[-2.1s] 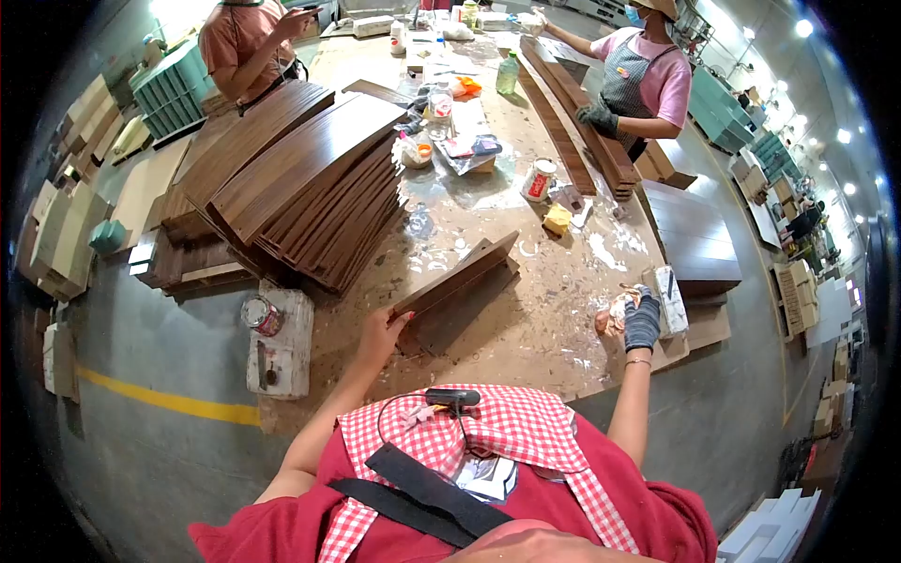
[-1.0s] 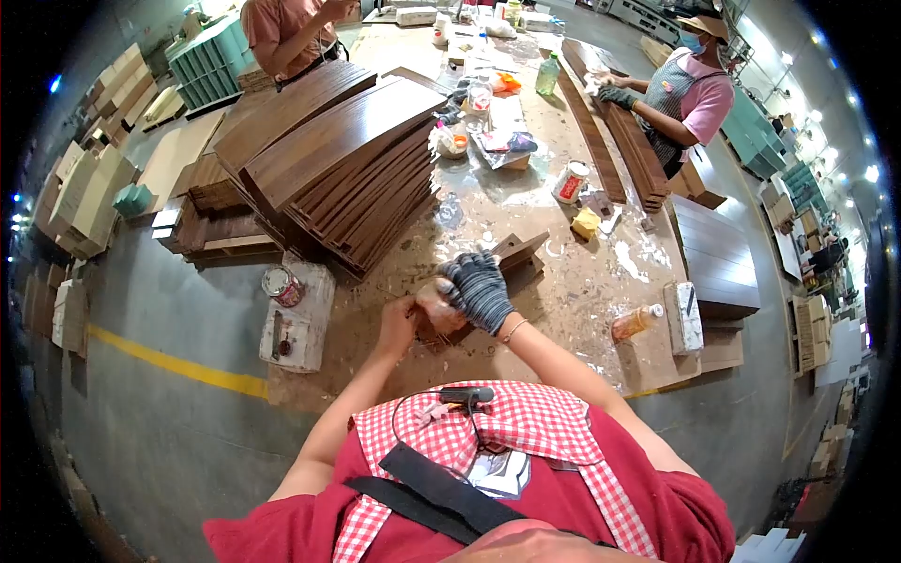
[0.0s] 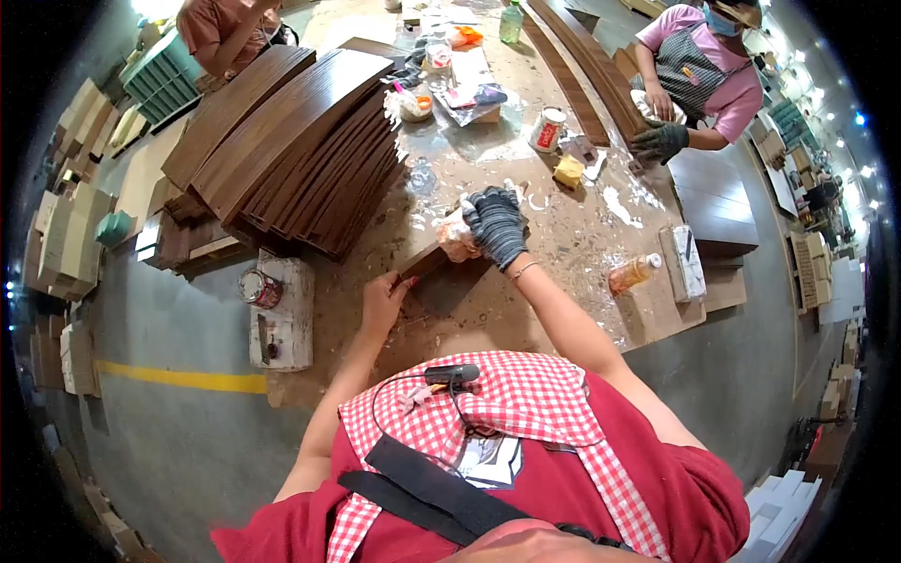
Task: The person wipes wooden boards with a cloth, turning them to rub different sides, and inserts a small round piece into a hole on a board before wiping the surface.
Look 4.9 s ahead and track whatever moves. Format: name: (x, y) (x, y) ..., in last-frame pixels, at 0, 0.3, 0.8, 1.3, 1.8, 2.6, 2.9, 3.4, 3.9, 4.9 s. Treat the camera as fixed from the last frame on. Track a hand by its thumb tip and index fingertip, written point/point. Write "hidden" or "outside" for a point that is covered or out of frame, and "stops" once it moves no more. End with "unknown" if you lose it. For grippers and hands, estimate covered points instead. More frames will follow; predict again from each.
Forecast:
stained crumpled cloth: (459, 234) (412, 284) (516, 190) (459, 247) (503, 223) (533, 284) (574, 275) (568, 250) (421, 299) (533, 244)
dark brown wooden board: (448, 249) (468, 235) (453, 239) (460, 256) (444, 260) (447, 258) (460, 257) (461, 243) (473, 249) (457, 260)
left hand: (405, 280)/(401, 281) (401, 285)/(405, 280) (414, 279)/(403, 282) (415, 290)/(415, 302) (409, 292)/(413, 306) (403, 315)/(392, 308) (437, 328)/(430, 270) (440, 306)/(437, 269) (397, 287)/(436, 285) (393, 287)/(433, 286)
right hand: (466, 209)/(473, 203) (412, 260)/(414, 246) (527, 169)/(529, 165) (465, 222)/(463, 210) (509, 205)/(504, 197) (544, 272)/(537, 262) (592, 271)/(575, 259) (576, 242)/(559, 230) (419, 300)/(405, 276) (547, 235)/(546, 225)

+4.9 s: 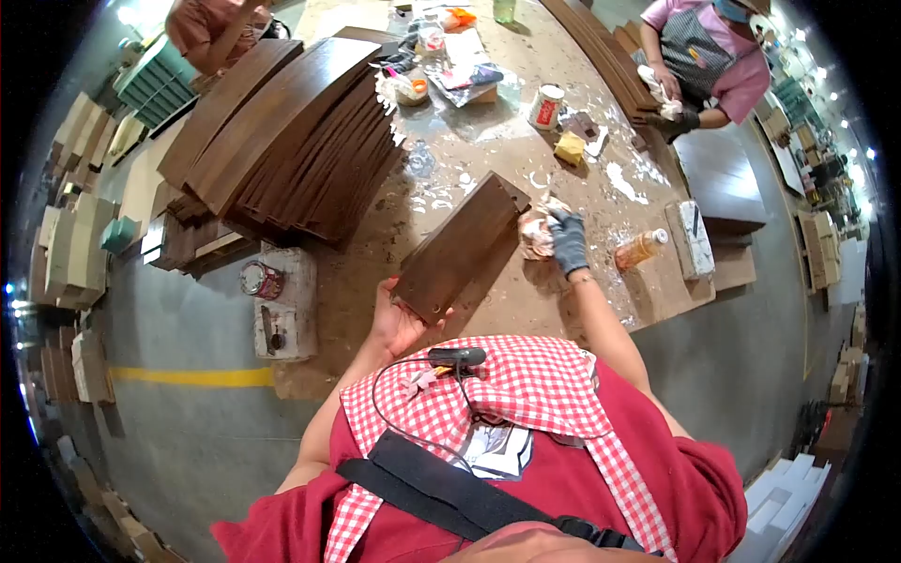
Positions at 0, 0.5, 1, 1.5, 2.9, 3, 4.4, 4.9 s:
stained crumpled cloth: (539, 229) (553, 262) (582, 273) (563, 257) (544, 256) (543, 256) (548, 263) (545, 264)
dark brown wooden board: (462, 248) (467, 242) (473, 236) (470, 222) (274, 111) stops
left hand: (398, 278)/(439, 275) (448, 315)/(444, 273) (461, 304)/(435, 243) (449, 284)/(434, 223) (267, 111)/(249, 62) (294, 128)/(276, 66) (278, 133)/(252, 72) (355, 197)/(342, 137)
right hand: (553, 220)/(551, 210) (552, 250)/(539, 242) (591, 268)/(578, 257) (546, 265)/(549, 249) (529, 248)/(525, 239) (526, 248)/(523, 238) (551, 246)/(534, 241) (557, 248)/(538, 244)

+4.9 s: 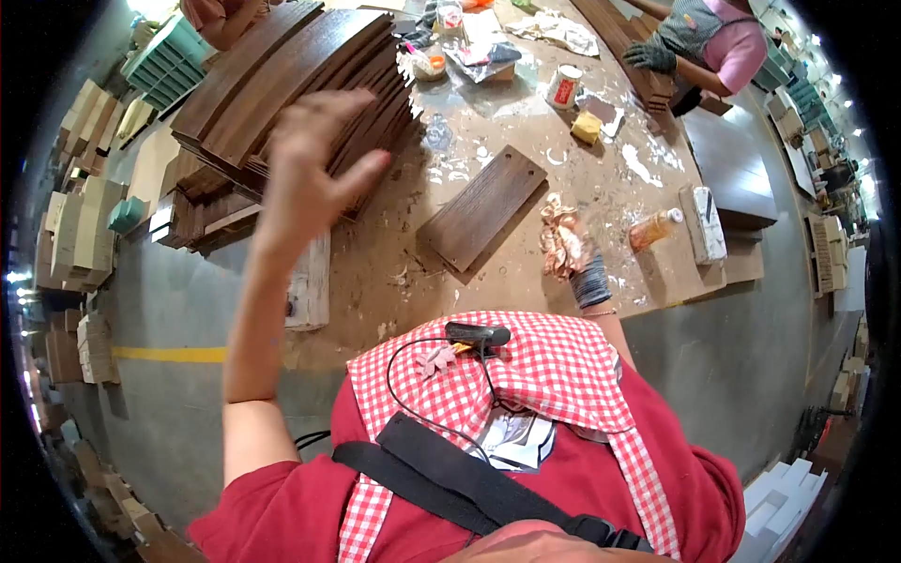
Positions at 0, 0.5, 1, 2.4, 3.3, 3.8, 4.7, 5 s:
stained crumpled cloth: (563, 239) (523, 208) (528, 184) (458, 238) (691, 226) (675, 218) (672, 219) (666, 220)
dark brown wooden board: (483, 208) (481, 212) (487, 215) (474, 217) (493, 210) (520, 201) stops
left hand: (379, 154)/(369, 93) (466, 271)/(419, 228) (471, 283)/(425, 236) (447, 286)/(404, 241) (456, 278)/(414, 240) (470, 252)/(448, 219) (747, 390)/(724, 410) (767, 413)/(750, 408)
right hand: (576, 223)/(556, 219) (525, 199)/(519, 180) (540, 169)/(538, 165) (463, 225)/(466, 208) (703, 224)/(700, 213) (665, 211)/(682, 203) stops

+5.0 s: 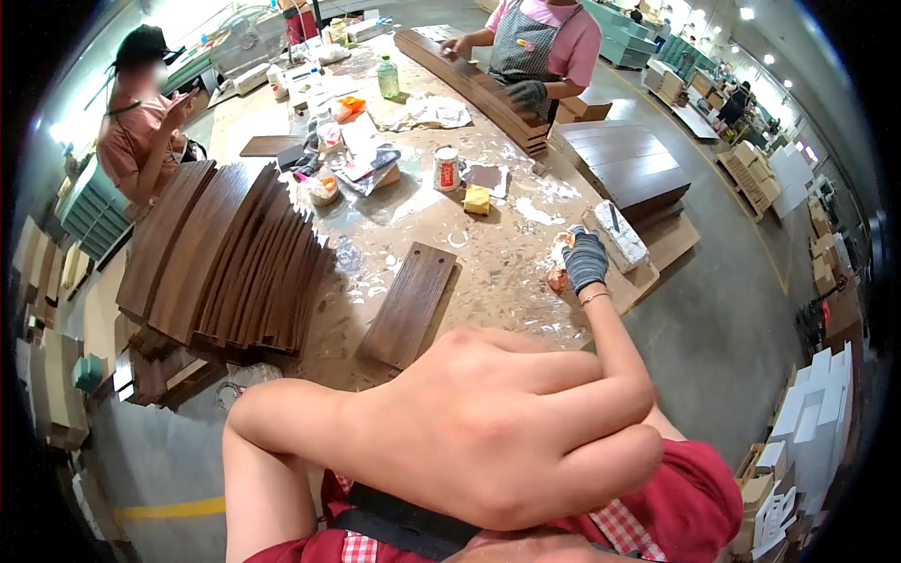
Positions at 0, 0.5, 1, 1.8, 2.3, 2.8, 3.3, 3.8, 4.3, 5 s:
stained crumpled cloth: (565, 253) (563, 259) (626, 259) (561, 260) (373, 342) (367, 341) (389, 283) (400, 275) (425, 291) (418, 322)
small bottle of amber liquid: (559, 277) (558, 277) (625, 235) (559, 279) (566, 273) stops
left hand: (632, 435)/(587, 447) (543, 479)/(521, 448) (423, 301)/(402, 313) (404, 375)/(376, 345) (405, 387)/(402, 373) (410, 388)/(400, 360) (414, 394)/(400, 358) stops
right hand: (566, 247)/(575, 233) (568, 248)/(576, 233) (617, 247)/(616, 242) (567, 251)/(570, 235) (376, 326)/(365, 310) (372, 324)/(363, 319) (400, 271)/(395, 263) (404, 273)/(400, 263) (428, 287)/(425, 282) (423, 333)/(419, 327)

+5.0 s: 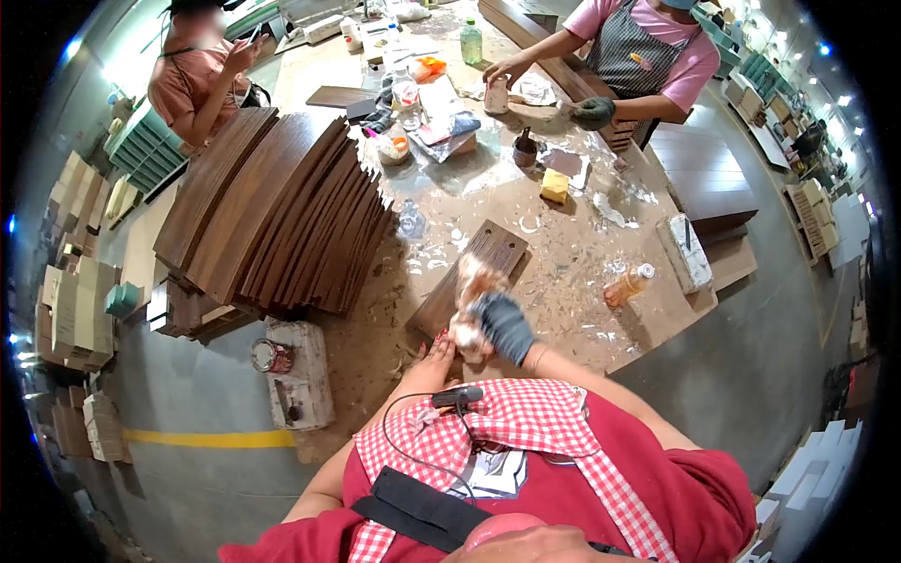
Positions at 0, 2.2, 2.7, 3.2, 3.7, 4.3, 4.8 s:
stained crumpled cloth: (474, 307) (452, 282) (506, 200) (454, 289) (486, 249) (516, 308) (554, 268)
dark brown wooden board: (467, 286) (462, 280) (457, 284) (469, 290) (457, 295) (460, 289) (485, 269)
left hand: (455, 382)/(449, 343) (443, 339)/(442, 320) (436, 329)/(435, 327) (414, 318)/(431, 324) (396, 316)/(427, 316) (411, 317)/(429, 315) (447, 322)/(443, 308)
right hand: (477, 319)/(474, 312) (445, 274)/(440, 258) (515, 179)/(517, 167) (455, 285)/(453, 266) (492, 246)/(491, 233) (524, 300)/(515, 287) (546, 259)/(535, 255)

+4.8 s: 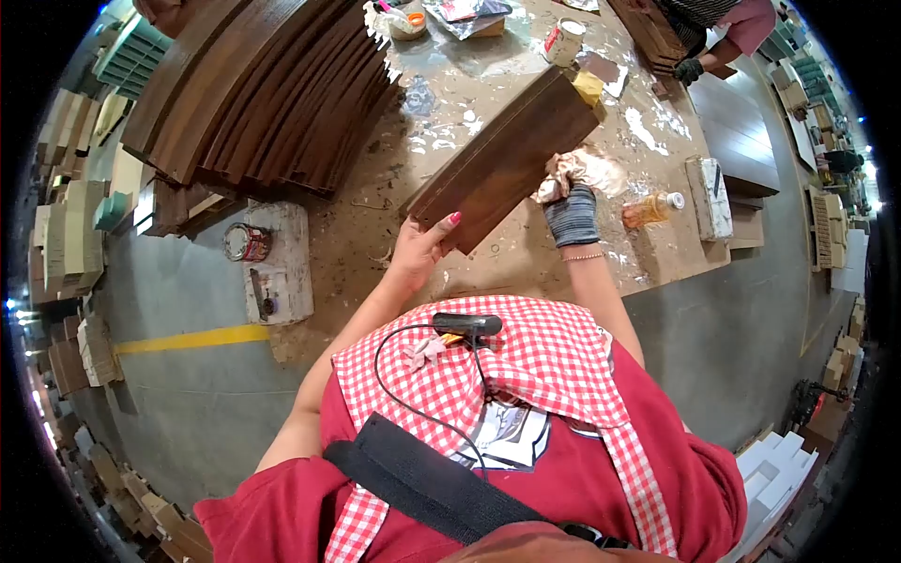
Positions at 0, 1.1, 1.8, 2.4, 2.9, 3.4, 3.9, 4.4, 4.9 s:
stained crumpled cloth: (581, 175) (544, 177) (560, 188) (585, 180) (580, 158) (607, 162) (425, 185) (475, 138) (430, 240)
dark brown wooden board: (504, 158) (293, 56) (222, 61) (190, 96) stops
dark brown wooden board: (457, 179) (457, 179) (457, 179) (457, 179) (457, 180) (456, 179) (462, 178) (437, 198) (452, 182)
left hand: (450, 215)/(446, 197) (262, 109)/(251, 117) (175, 96)/(183, 99) (144, 147)/(122, 159) (435, 248)/(386, 191) (434, 246)/(383, 183) (374, 214)/(377, 209) (367, 223)/(386, 221) (379, 202)/(390, 204)
right hand: (575, 162)/(562, 155) (553, 164)/(532, 156) (574, 174)/(556, 163) (596, 170)/(579, 158) (602, 147)/(585, 134) (625, 155)/(607, 140) (431, 182)/(426, 158) (481, 139)/(480, 127) (455, 276)/(442, 262)

